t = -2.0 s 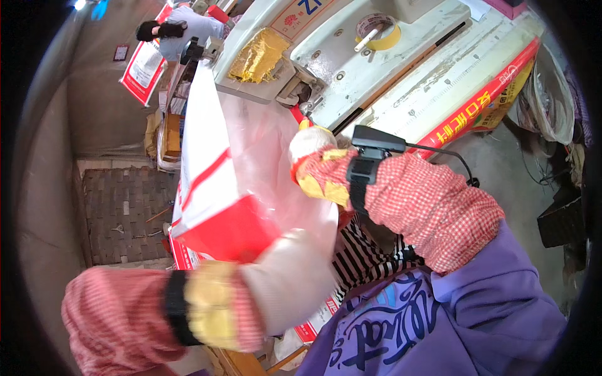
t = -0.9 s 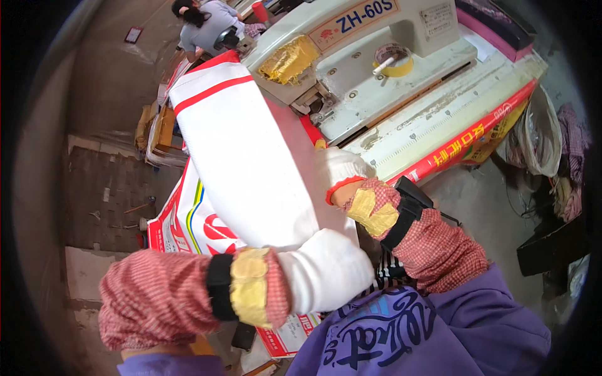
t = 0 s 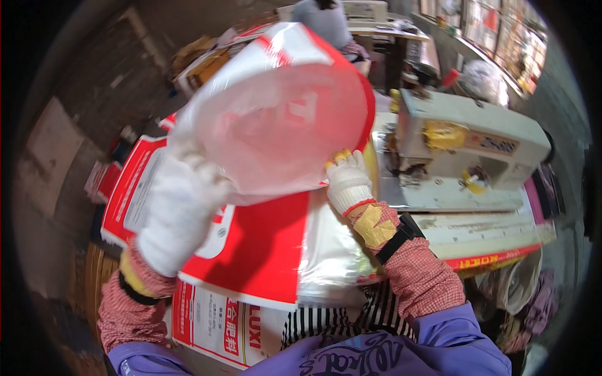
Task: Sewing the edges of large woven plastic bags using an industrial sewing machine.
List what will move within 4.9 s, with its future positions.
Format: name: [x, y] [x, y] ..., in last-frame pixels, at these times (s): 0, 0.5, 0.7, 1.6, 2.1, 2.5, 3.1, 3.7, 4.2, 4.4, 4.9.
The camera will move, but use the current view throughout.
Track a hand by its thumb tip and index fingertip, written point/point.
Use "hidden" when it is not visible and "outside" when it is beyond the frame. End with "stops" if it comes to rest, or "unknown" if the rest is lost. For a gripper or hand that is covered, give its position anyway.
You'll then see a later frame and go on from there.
red and white woven bag with liner: [268, 113] [218, 223] [236, 233] [187, 344] [224, 327] [221, 327] [251, 334] stops
red and white woven bag with liner: [226, 230] [226, 230] [226, 230] [226, 230] [226, 230] [226, 230] [226, 230] [211, 220] [224, 220] [223, 223] [217, 220]
left hand: [219, 192]/[225, 189] [142, 244]/[142, 236] [181, 279]/[193, 277] outside [271, 368]/[277, 369] [269, 375]/[273, 374] [238, 332]/[233, 328] [303, 265]/[301, 254] [305, 259]/[302, 254] [305, 263]/[303, 256] [292, 229]/[290, 229]
right hand: [330, 179]/[331, 165] [232, 336]/[226, 316] [368, 265]/[337, 268] [227, 280]/[228, 278] [280, 243]/[275, 244] [273, 275]/[275, 277] [336, 320]/[320, 304] [343, 243]/[337, 231] [367, 220]/[359, 216] [337, 216]/[331, 225] [301, 241]/[311, 236]

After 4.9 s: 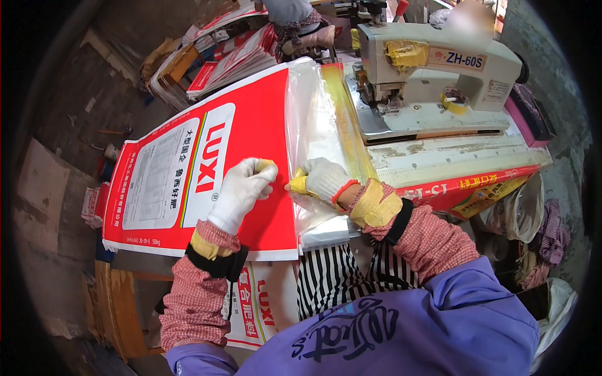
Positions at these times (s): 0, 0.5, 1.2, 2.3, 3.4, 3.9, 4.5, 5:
red and white woven bag with liner: [202, 169] [203, 167] [205, 171] [218, 175] [228, 202] [221, 168] [283, 167] [275, 173]
left hand: [279, 171]/[278, 174] [236, 144]/[234, 151] [301, 149]/[285, 141] [161, 178]/[168, 182] [281, 100]/[284, 97] [290, 0]/[281, 3] [330, 9]/[317, 5] [328, 10]/[317, 5]
right hand: [292, 186]/[302, 182] [312, 169]/[321, 167] [280, 201]/[284, 190] [290, 116]/[287, 111] [243, 164]/[248, 154] [262, 238]/[255, 237] [407, 229]/[412, 223] [370, 187]/[372, 165]

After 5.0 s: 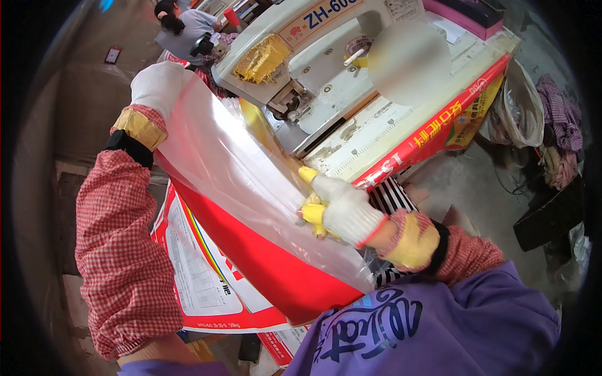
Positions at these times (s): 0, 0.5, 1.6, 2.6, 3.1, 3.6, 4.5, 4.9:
red and white woven bag with liner: [254, 216] [225, 237] [278, 211] [250, 154] [240, 180] [260, 179] [229, 173] [227, 180]
left hand: [182, 78]/[175, 77] [170, 70]/[168, 66] [273, 129]/[274, 128] [343, 199]/[356, 159] [255, 271]/[246, 255] [285, 289]/[274, 281] [327, 252]/[318, 244] [190, 173]/[178, 142]
right hand: [307, 210]/[306, 183] [237, 221]/[236, 211] [396, 257]/[391, 234] [298, 143]/[298, 141] [304, 170]/[296, 171] [319, 172]/[313, 159] [318, 226]/[318, 214] [262, 178]/[260, 177]

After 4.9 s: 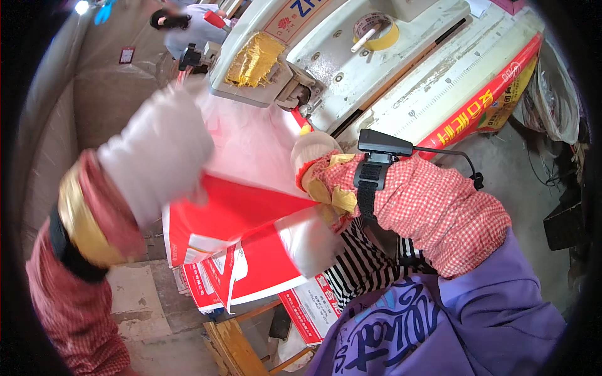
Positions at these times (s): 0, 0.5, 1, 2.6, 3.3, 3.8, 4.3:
red and white woven bag with liner: [240, 183] [246, 178] [262, 191] [188, 282] [254, 259] [261, 292] [265, 331]
left hand: [197, 189]/[181, 162] [356, 273]/[350, 269] [249, 193]/[245, 191] [164, 285]/[159, 279] [236, 315]/[226, 313] [287, 334]/[294, 323] [350, 353]/[355, 349]
right hand: [280, 173]/[279, 171] [321, 137]/[309, 141] [369, 197]/[361, 197] [283, 285]/[266, 275] [310, 180]/[317, 183] [299, 151]/[296, 154] [293, 258]/[299, 255]

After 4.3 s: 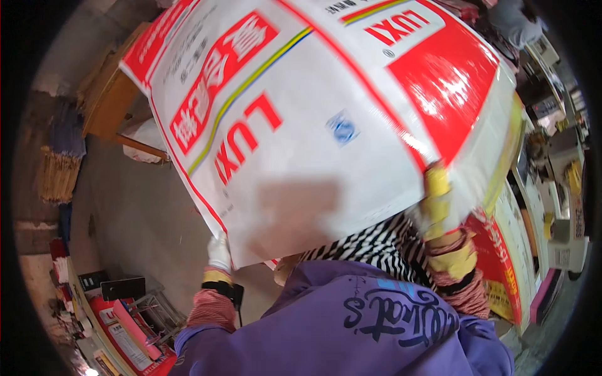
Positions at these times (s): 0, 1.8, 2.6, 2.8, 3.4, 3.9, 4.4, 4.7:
red and white woven bag with liner: [273, 132] [345, 196] stops
red and white woven bag with liner: [433, 75] [433, 75] [441, 39] [431, 38] [419, 35] [424, 35] [418, 31] [413, 22]
left hand: [218, 233]/[222, 232] [321, 174]/[324, 165] [450, 159]/[454, 142] [452, 149]/[448, 137] [460, 142]/[456, 139] [470, 146]/[465, 145] [477, 52]/[473, 60] [492, 66]/[486, 63]
right hand: [433, 154]/[418, 151] [359, 176]/[351, 180] [507, 188]/[503, 181] [505, 178]/[500, 168] [494, 150]/[476, 153] [462, 146]/[457, 153] [472, 147]/[471, 151] [435, 140]/[435, 133]

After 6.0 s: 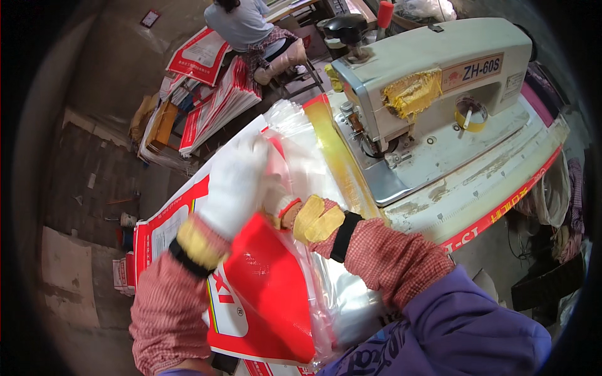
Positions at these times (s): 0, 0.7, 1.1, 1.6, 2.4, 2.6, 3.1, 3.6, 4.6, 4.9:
red and white woven bag with liner: [235, 263] [250, 265] [242, 253] [291, 264] [290, 318] [345, 290] [367, 272] [353, 255] [355, 216] [330, 232]
left hand: [272, 171]/[267, 151] [226, 136]/[222, 133] [184, 73]/[177, 79] [192, 87]/[186, 85] [186, 71]/[182, 71] [312, 124]/[303, 120] [348, 142]/[349, 133] [341, 152]/[336, 140] [423, 265]/[435, 245] [298, 335]/[281, 324]
right hand: [241, 196]/[235, 182] [230, 228]/[245, 235] [307, 317]/[314, 309] [416, 270]/[417, 237] [327, 305]/[323, 280] [397, 308]/[384, 295] [446, 287]/[442, 278] [429, 289]/[424, 279] [379, 169]/[377, 163] [379, 195]/[377, 191]

